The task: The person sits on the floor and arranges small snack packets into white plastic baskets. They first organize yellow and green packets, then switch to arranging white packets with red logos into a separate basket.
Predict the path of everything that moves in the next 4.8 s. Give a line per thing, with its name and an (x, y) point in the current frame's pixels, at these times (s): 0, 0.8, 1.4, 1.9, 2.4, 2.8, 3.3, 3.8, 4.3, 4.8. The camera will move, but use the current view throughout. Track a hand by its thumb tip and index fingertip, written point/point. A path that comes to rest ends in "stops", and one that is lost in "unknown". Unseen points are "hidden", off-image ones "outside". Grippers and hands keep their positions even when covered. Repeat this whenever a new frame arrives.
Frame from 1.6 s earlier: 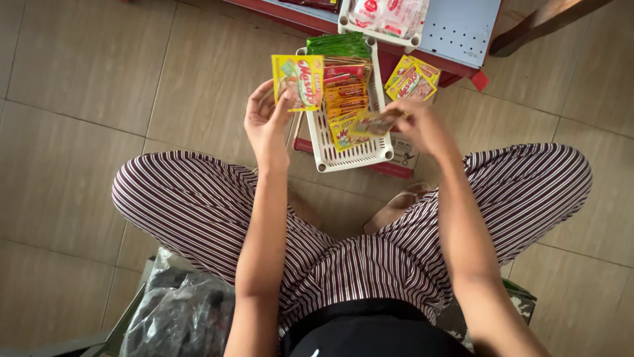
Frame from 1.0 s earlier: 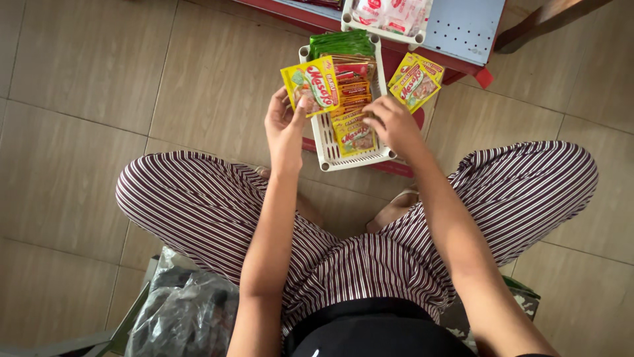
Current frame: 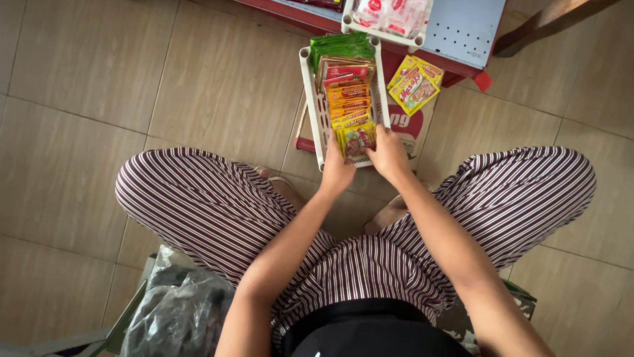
left hand: (346, 160)/(330, 126) (352, 157)/(330, 122) (358, 150)/(326, 117) (357, 152)/(338, 111) (357, 142)/(329, 113) (359, 145)/(325, 112) (363, 140)/(325, 107) (352, 134)/(319, 100) (350, 124)/(341, 84) (343, 120)/(344, 91)
right hand: (365, 149)/(377, 132) (371, 143)/(382, 112) (367, 144)/(380, 109) (366, 145)/(372, 101) (356, 141)/(382, 95) (354, 140)/(373, 98) (354, 140)/(377, 98) (352, 140)/(384, 97) (402, 97)/(434, 62) (400, 102)/(434, 69)

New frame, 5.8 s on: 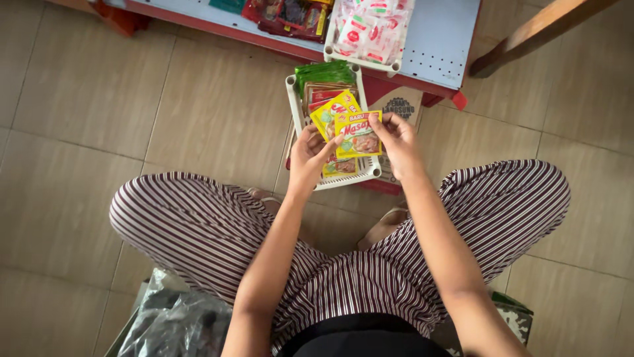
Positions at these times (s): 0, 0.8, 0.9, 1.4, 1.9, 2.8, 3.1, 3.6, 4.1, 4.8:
yellow Masako packet: (358, 134) (343, 158) (343, 159) (343, 164) (343, 164) hidden hidden hidden hidden hidden
yellow Masako packet: (336, 115) (293, 102) (294, 102) (344, 123) (352, 145) hidden hidden hidden hidden hidden
yellow Masako packet: hidden hidden hidden (335, 129) (301, 110) (351, 155) stops
left hand: (338, 139)/(330, 125) (291, 121)/(283, 112) (293, 122)/(285, 113) (339, 142)/(327, 133) (292, 120)/(291, 123) (315, 152)/(323, 149) (335, 165)/(327, 152) (338, 166)/(326, 145) (342, 169)/(323, 144) (340, 170)/(322, 133)
right hand: (373, 119)/(373, 123) (353, 151)/(355, 149) (353, 151)/(354, 147) (355, 133)/(357, 122) (370, 140)/(367, 136) (362, 161)/(369, 144) (357, 165)/(372, 147) (350, 160)/(371, 128) (347, 168)/(362, 138) (353, 150)/(366, 117)

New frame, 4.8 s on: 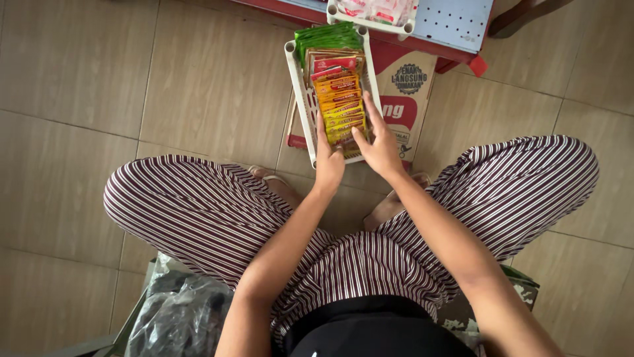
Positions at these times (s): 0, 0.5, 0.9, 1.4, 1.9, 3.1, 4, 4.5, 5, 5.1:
left hand: (340, 152)/(320, 112) (343, 146)/(322, 112) (340, 127)/(320, 114) (341, 115)/(312, 99) (335, 118)/(312, 97) (329, 120)/(315, 101) (335, 115)/(315, 99) (324, 115)/(314, 100) (308, 117)/(312, 101) (311, 115)/(318, 96)
right hand: (354, 131)/(369, 94) (351, 131)/(371, 101) (357, 111)/(366, 114) (357, 111)/(368, 103) (358, 112)/(365, 101) (363, 128)/(367, 120) (362, 125)/(357, 106) (364, 121)/(366, 105) (379, 111)/(372, 102) (374, 112)/(364, 99)

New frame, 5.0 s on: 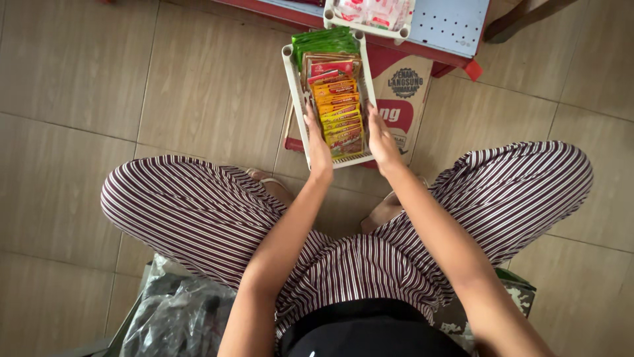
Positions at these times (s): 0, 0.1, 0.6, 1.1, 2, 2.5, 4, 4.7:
white basket of colorful packets: (332, 98) (332, 98) (332, 98) (332, 98) (331, 107) (349, 99) outside outside
white basket of white-and-red packets: (371, 13) (371, 13) (371, 13) (371, 13) (371, 13) (371, 13) (371, 13) outside
left hand: (307, 118)/(311, 103) (310, 115)/(316, 98) (314, 113)/(311, 93) (312, 111)/(310, 88) (297, 129)/(293, 121) (303, 125)/(300, 113) (442, 7)/outside (322, 25)/(320, 28)
right hand: (375, 112)/(369, 104) (370, 112)/(361, 101) (369, 102)/(362, 89) (368, 98)/(363, 76) (369, 117)/(373, 109) (394, 112)/(396, 101) (497, 26)/(501, 24) (402, 42)/(403, 50)

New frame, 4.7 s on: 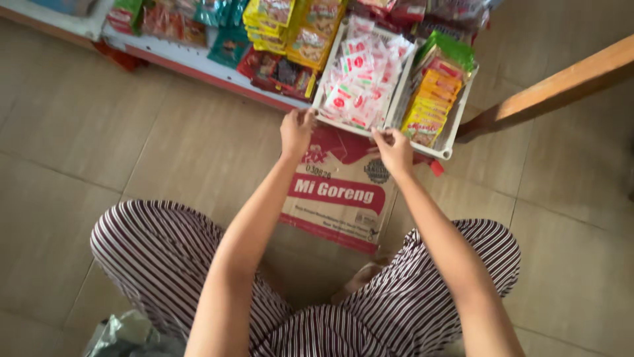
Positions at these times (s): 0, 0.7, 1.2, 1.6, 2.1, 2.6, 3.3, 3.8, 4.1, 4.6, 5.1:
white basket of white-and-red packets: (364, 77) (364, 87) (342, 130) (333, 156) (328, 166) (324, 175) (322, 178) (322, 178) (324, 175) (300, 170) (301, 172)
left hand: (310, 111)/(309, 113) (315, 125)/(315, 119) (295, 175)/(291, 163) (281, 199)/(283, 193) (278, 185)/(284, 189) (278, 190)/(283, 195) (263, 177)/(277, 169) (281, 178)/(284, 171) (285, 190)/(289, 177) (264, 186)/(266, 179) (277, 182)/(266, 161)
right hand: (374, 132)/(375, 137) (376, 138)/(374, 141) (359, 180)/(364, 186) (346, 209)/(353, 210) (351, 208)/(358, 194) (347, 214)/(354, 202) (320, 187)/(348, 151) (338, 177)/(352, 155) (357, 178)/(360, 175) (335, 167)/(334, 164) (315, 166)/(334, 148)

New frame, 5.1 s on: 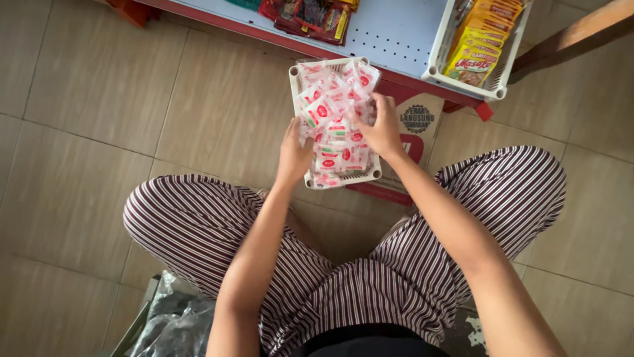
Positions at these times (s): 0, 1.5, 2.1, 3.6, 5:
handful of white red-logo packets: (337, 107) (332, 107) (335, 96) (388, 21) (388, 21)
white packet with red logo: hidden hidden hidden (398, 87) (408, 22)
left hand: (311, 136)/(297, 114) (328, 156)/(320, 115) (334, 153)/(306, 102) (333, 148)/(319, 108) (319, 152)/(318, 130)
right hand: (351, 115)/(371, 94) (332, 119)/(343, 106) (350, 106)/(355, 106) (398, 90)/(405, 83) (349, 170)/(350, 128)

